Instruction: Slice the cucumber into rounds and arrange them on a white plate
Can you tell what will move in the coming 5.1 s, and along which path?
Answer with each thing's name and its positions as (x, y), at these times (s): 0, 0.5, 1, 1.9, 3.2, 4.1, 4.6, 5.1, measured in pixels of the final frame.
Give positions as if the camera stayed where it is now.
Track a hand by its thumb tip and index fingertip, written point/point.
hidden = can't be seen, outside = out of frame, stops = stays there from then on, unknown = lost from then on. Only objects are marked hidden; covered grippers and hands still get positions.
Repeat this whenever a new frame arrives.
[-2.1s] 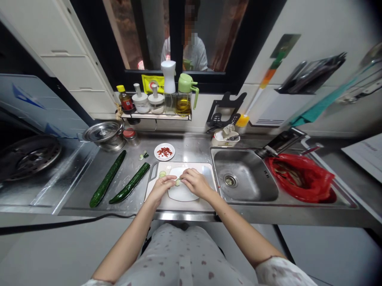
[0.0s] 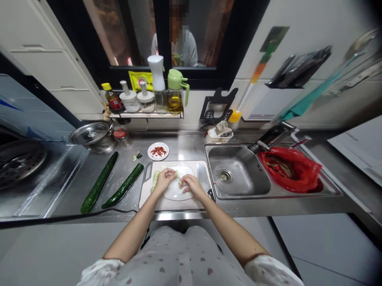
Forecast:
left hand: (177, 175)/(174, 173) (177, 171)/(175, 170) (175, 170)/(175, 167) (175, 171)/(176, 169) (156, 192)/(151, 189) (156, 193)/(152, 189) (155, 193)/(152, 190) (152, 194)/(150, 187)

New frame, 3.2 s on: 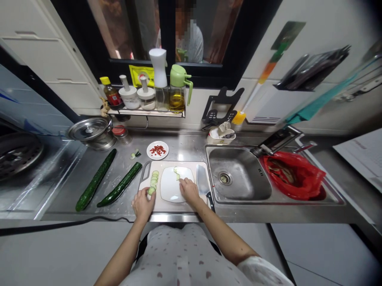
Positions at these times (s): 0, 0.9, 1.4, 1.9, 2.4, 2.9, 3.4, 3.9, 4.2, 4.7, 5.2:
round cucumber slice: (150, 191) (150, 191) (151, 192) (149, 191) (164, 178) (175, 175) (175, 173) stops
left hand: (153, 192)/(149, 189) (154, 194)/(149, 189) (152, 194)/(149, 190) (149, 194)/(147, 187) (164, 179)/(161, 173) (171, 172)/(171, 171) (176, 174)/(174, 168) (176, 172)/(172, 166) (176, 173)/(171, 167) (174, 175)/(172, 170) (175, 174)/(174, 171)
right hand: (181, 184)/(180, 181) (181, 184)/(179, 179) (180, 184)/(178, 177) (180, 184)/(179, 177) (172, 179)/(171, 175) (179, 175)/(178, 174) (180, 176)/(181, 177) (179, 173)/(181, 174) (179, 170)/(181, 171) stops

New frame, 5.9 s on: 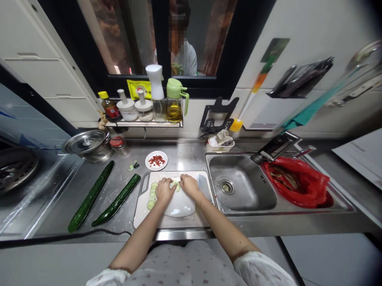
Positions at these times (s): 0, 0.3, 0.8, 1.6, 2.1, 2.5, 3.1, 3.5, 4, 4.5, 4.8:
round cucumber slice: hidden hidden hidden hidden hidden hidden (149, 205) (149, 205) (151, 204) (165, 190) (174, 190)
left hand: (174, 184)/(172, 183) (175, 182)/(173, 183) (175, 182)/(172, 183) (175, 183)/(172, 182) (172, 183)/(170, 183) (158, 194)/(158, 193) (151, 207)/(146, 205) (150, 208)/(146, 203) (151, 204)/(148, 202) (165, 190)/(162, 186) (174, 190)/(171, 184)
right hand: (181, 182)/(181, 180) (181, 182)/(182, 182) (182, 181)/(183, 181) (179, 187)/(181, 185) (181, 187)/(183, 185) (185, 193)/(186, 191) (188, 197)/(188, 195) (189, 197)/(189, 196) (189, 199)/(188, 197) (182, 191)/(182, 189) (176, 187)/(175, 185)

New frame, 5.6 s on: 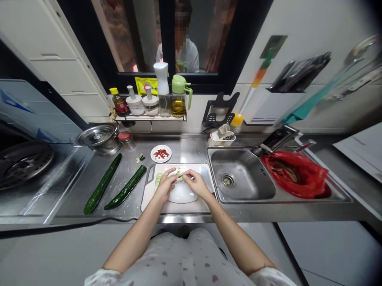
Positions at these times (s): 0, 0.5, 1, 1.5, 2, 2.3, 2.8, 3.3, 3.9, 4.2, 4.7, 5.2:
round cucumber slice: (180, 176) (186, 181) (188, 185) (189, 186) stops
left hand: (180, 175)/(176, 168) (186, 179)/(183, 173) (189, 186)/(186, 180) (187, 187)/(187, 183) (189, 185)/(188, 182) (189, 184)/(188, 181) (189, 183)/(189, 180) (189, 182)/(189, 179) (189, 183)/(189, 179) (180, 178)/(179, 175) (149, 183)/(147, 181) (157, 191)/(152, 191)
right hand: (183, 176)/(183, 177) (189, 182)/(188, 183) (193, 189)/(192, 190) (193, 193)/(192, 193) (193, 191)/(192, 189) (191, 192)/(192, 189) (192, 190)/(193, 186) (192, 190)/(193, 187) (192, 190)/(192, 186) (195, 187)/(195, 182) (197, 188)/(197, 185) (196, 188)/(196, 185)

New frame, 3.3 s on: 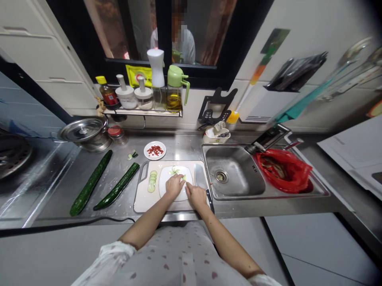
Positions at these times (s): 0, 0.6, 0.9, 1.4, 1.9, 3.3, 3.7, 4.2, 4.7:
round cucumber slice: hidden hidden hidden hidden (152, 187) (172, 177) (174, 178) (176, 177) (179, 176)
left hand: (184, 180)/(183, 177) (184, 180)/(184, 177) (175, 175)/(174, 172) (142, 181)/(141, 179) (150, 189)/(145, 189) (170, 178)/(168, 176) (167, 174)/(169, 177) (177, 179)/(173, 169) (179, 178)/(175, 170)
right hand: (187, 187)/(187, 184) (187, 187)/(187, 183) (190, 185)/(190, 179) (191, 186)/(191, 182) (191, 186)/(190, 183) (175, 177)/(173, 173) (176, 175)/(177, 177) (179, 177)/(179, 178) (181, 177)/(182, 178)

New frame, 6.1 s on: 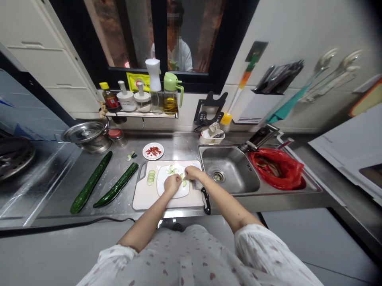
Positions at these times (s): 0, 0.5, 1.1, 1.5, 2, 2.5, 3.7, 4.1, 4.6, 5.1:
round cucumber slice: hidden hidden hidden hidden hidden hidden (150, 180) (155, 182) (168, 186) (168, 185)
left hand: (181, 180)/(181, 180) (180, 179)/(180, 179) (182, 179)/(180, 180) (182, 179)/(179, 180) (182, 177)/(182, 179) (181, 178)/(181, 179) (150, 184)/(147, 183) (153, 181)/(151, 180) (168, 184)/(166, 182) (167, 181)/(164, 179)
right hand: (185, 180)/(187, 177) (185, 179)/(187, 175) (186, 178)/(188, 175) (186, 178)/(188, 175) (186, 175)/(187, 173) (188, 178)/(187, 179) (195, 181)/(193, 180) (189, 178)/(187, 178) (170, 183)/(169, 183) (170, 185)/(169, 187)

